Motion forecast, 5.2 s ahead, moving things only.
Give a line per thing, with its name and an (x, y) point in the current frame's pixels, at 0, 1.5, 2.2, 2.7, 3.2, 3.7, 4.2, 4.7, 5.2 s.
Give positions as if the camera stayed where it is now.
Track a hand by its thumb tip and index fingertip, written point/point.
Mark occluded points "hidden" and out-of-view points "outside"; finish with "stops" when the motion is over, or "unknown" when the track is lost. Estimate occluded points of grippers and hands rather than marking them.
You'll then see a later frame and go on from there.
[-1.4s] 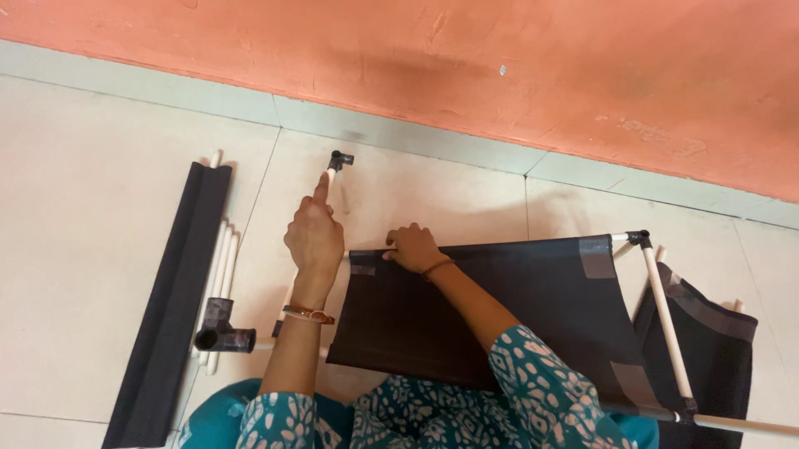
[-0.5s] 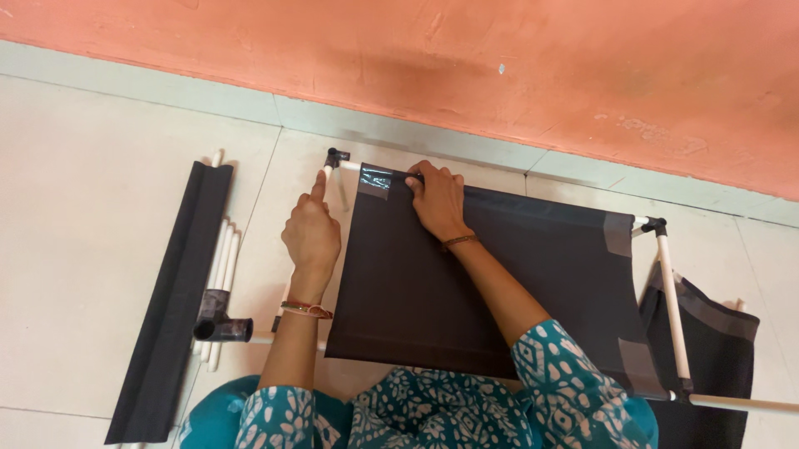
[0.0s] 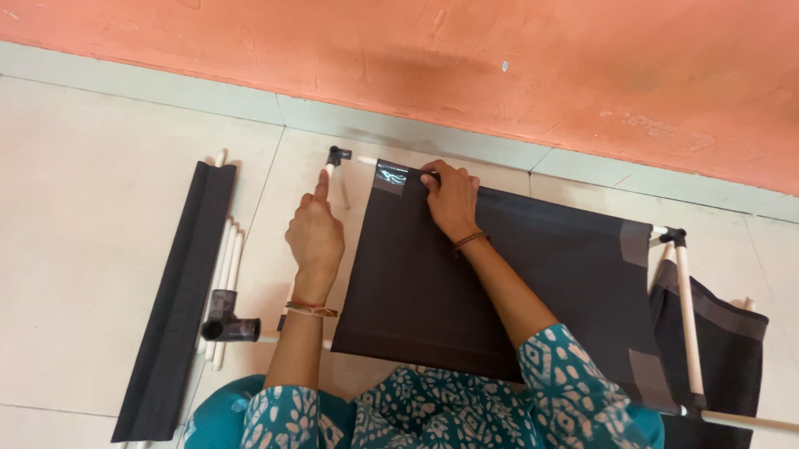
rack frame with black fabric shelf: (502, 284) (487, 276) (489, 271) (486, 268) (505, 274) (504, 274) (501, 267) (497, 266) (506, 258)
left hand: (325, 210)/(321, 172) (333, 167)/(326, 153) (331, 183)/(324, 148) (342, 189)/(317, 142) (425, 348)/(425, 291) (398, 336)/(420, 298) (398, 322)/(420, 291) (400, 325)/(418, 294) (387, 327)/(401, 301)
right hand: (423, 176)/(423, 172) (411, 173)/(408, 166) (412, 166)/(407, 160) (415, 167)/(417, 149) (473, 276)/(471, 262) (420, 357)/(422, 336) (410, 300)/(413, 291) (413, 306)/(418, 297) (464, 316)/(472, 315)

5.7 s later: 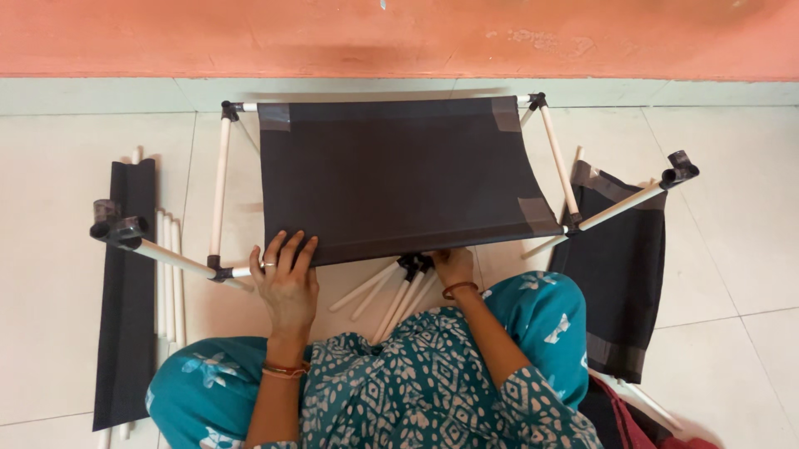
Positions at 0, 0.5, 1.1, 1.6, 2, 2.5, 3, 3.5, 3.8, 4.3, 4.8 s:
rack frame with black fabric shelf: (399, 178) (396, 135) (399, 172) (403, 180) (402, 181) (401, 182) (398, 184) (392, 192) stops
plain white rod: (177, 284) (177, 284) (177, 284) (177, 284) (177, 284) (177, 284) (177, 284) (177, 284) (177, 284) (185, 293) (176, 305)
left hand: (309, 261)/(313, 238) (292, 199)/(304, 176) (300, 255)/(310, 229) (305, 267)/(312, 239) (300, 267)/(309, 240) (294, 270)/(301, 244) (296, 273)/(285, 245) (103, 275)/(103, 268) (181, 322)/(166, 302) (184, 349)/(183, 338) (183, 319)/(183, 318)
right hand: (435, 250)/(439, 248) (434, 253)/(428, 242) (428, 263)/(431, 252) (434, 262)/(439, 256) (473, 262)/(471, 255) (514, 261)/(517, 253) (466, 235)/(468, 226) (470, 239)/(468, 233) stops

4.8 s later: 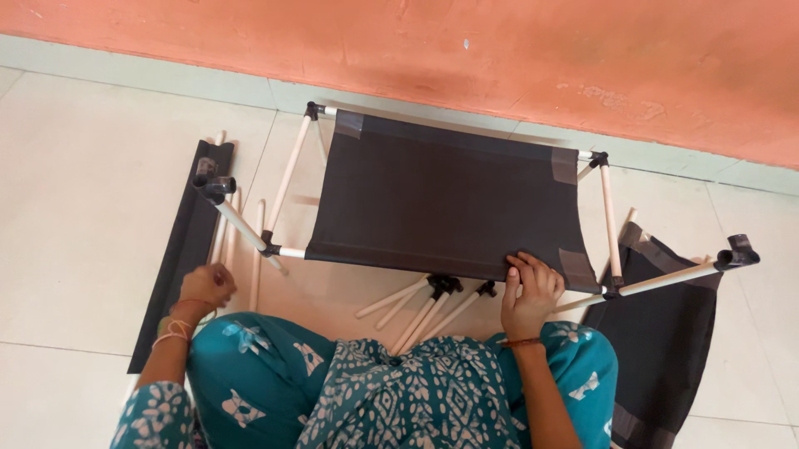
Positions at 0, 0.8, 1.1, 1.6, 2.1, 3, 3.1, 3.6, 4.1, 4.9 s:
plain white rod: (218, 243) (158, 92) (436, 171) (396, 98) (289, 67) (348, 189) (344, 193) (344, 194) (341, 195) (387, 166)
left hand: (232, 285)/(232, 284) (182, 215)/(177, 220) (358, 230)/(353, 223) (261, 169)/(206, 150) (256, 164)/(213, 142) (263, 171)/(228, 167) (264, 169)/(230, 163) (272, 178)/(235, 153) (273, 171)/(230, 154) (256, 159)/(241, 143)
right hand: (514, 267)/(510, 259) (480, 241)/(482, 224) (396, 199)/(381, 184) (366, 117)/(352, 133) (259, 91)/(258, 113) (375, 225)/(378, 225) (376, 230)/(381, 229) (375, 229)/(380, 228) (375, 229)/(380, 229) (388, 189)/(379, 206)

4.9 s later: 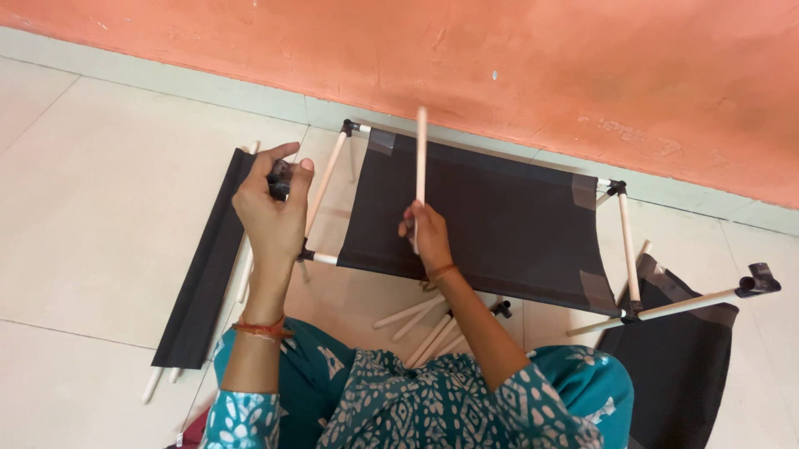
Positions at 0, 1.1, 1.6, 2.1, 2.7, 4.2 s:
plain white rod: (421, 177) (354, 90) (319, 89) (320, 91) (316, 101) (328, 112)
left hand: (304, 162)/(292, 147) (304, 172)/(262, 130) (310, 177)/(284, 136) (316, 180)/(296, 134) (319, 182)/(288, 134) (304, 176)/(295, 151)
right hand: (415, 200)/(404, 216) (326, 112)/(312, 134) (301, 112)/(298, 139) (301, 118)/(302, 143) (307, 134)/(297, 160) (338, 109)/(350, 99)

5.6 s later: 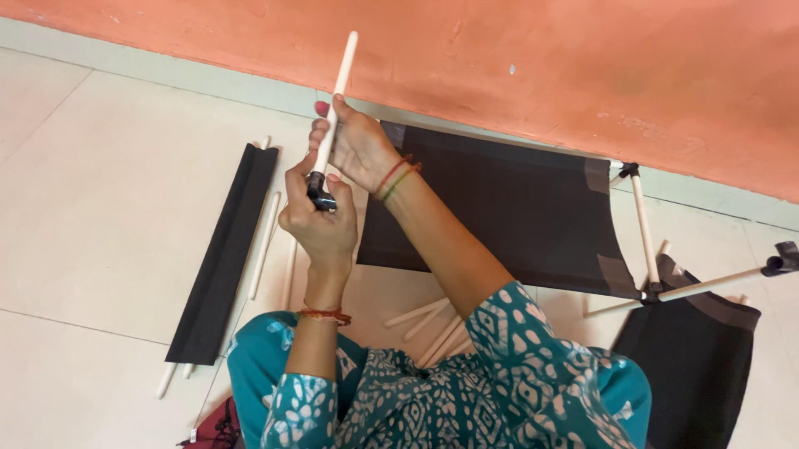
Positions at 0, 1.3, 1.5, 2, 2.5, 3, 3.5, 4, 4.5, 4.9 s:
plain white rod: (337, 102) (330, 97) (334, 97) (325, 100) (325, 97) (325, 97) (322, 91) (328, 83) stops
white rod with black connector: (421, 311) (421, 311) (421, 311) (421, 311) (421, 311) (420, 322) (435, 283) (434, 196) (384, 91) (372, 83)
left hand: (331, 174)/(317, 155) (307, 155)/(298, 145) (309, 153)/(299, 143) (308, 153)/(295, 141) (307, 156)/(293, 141) (307, 157)/(294, 142) (301, 155)/(283, 130) (304, 134)/(301, 121) (310, 151)/(311, 93) (315, 147)/(312, 96)
right hand: (339, 94)/(321, 112) (507, 270)/(507, 258) (508, 271)/(507, 259) (505, 282)/(502, 275) (459, 309)/(446, 295) (461, 308)/(452, 300) (470, 295)/(477, 286) (457, 163)/(463, 153) (405, 50)/(402, 49) (384, 36)/(385, 40)

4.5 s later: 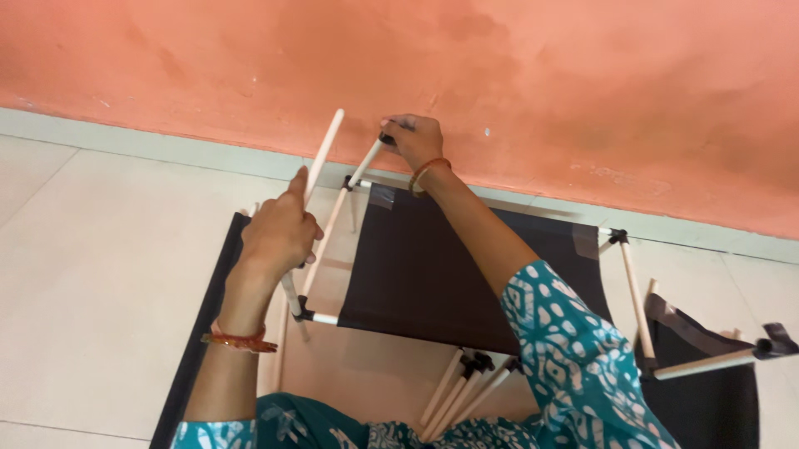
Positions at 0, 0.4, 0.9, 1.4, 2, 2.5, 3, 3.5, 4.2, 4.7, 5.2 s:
white rod with black connector: (368, 160) (356, 152) (357, 147) (347, 144) (347, 141) (346, 145) (350, 148) stops
left hand: (301, 225)/(300, 170) (306, 220)/(301, 172) (306, 221)/(299, 171) (307, 219)/(299, 173) (310, 216)/(303, 173) (312, 216)/(301, 172) (316, 213)/(306, 171) (320, 212)/(308, 167) (320, 198)/(312, 173) stops
right hand: (385, 122)/(383, 121) (365, 111)/(367, 114) (370, 98)/(370, 105) (344, 92)/(347, 99) (341, 87)/(346, 98) (339, 94)/(343, 100) (342, 93)/(343, 107) (346, 92)/(344, 110) (333, 115)/(348, 90) (347, 107)/(352, 99) (375, 93)/(348, 107)

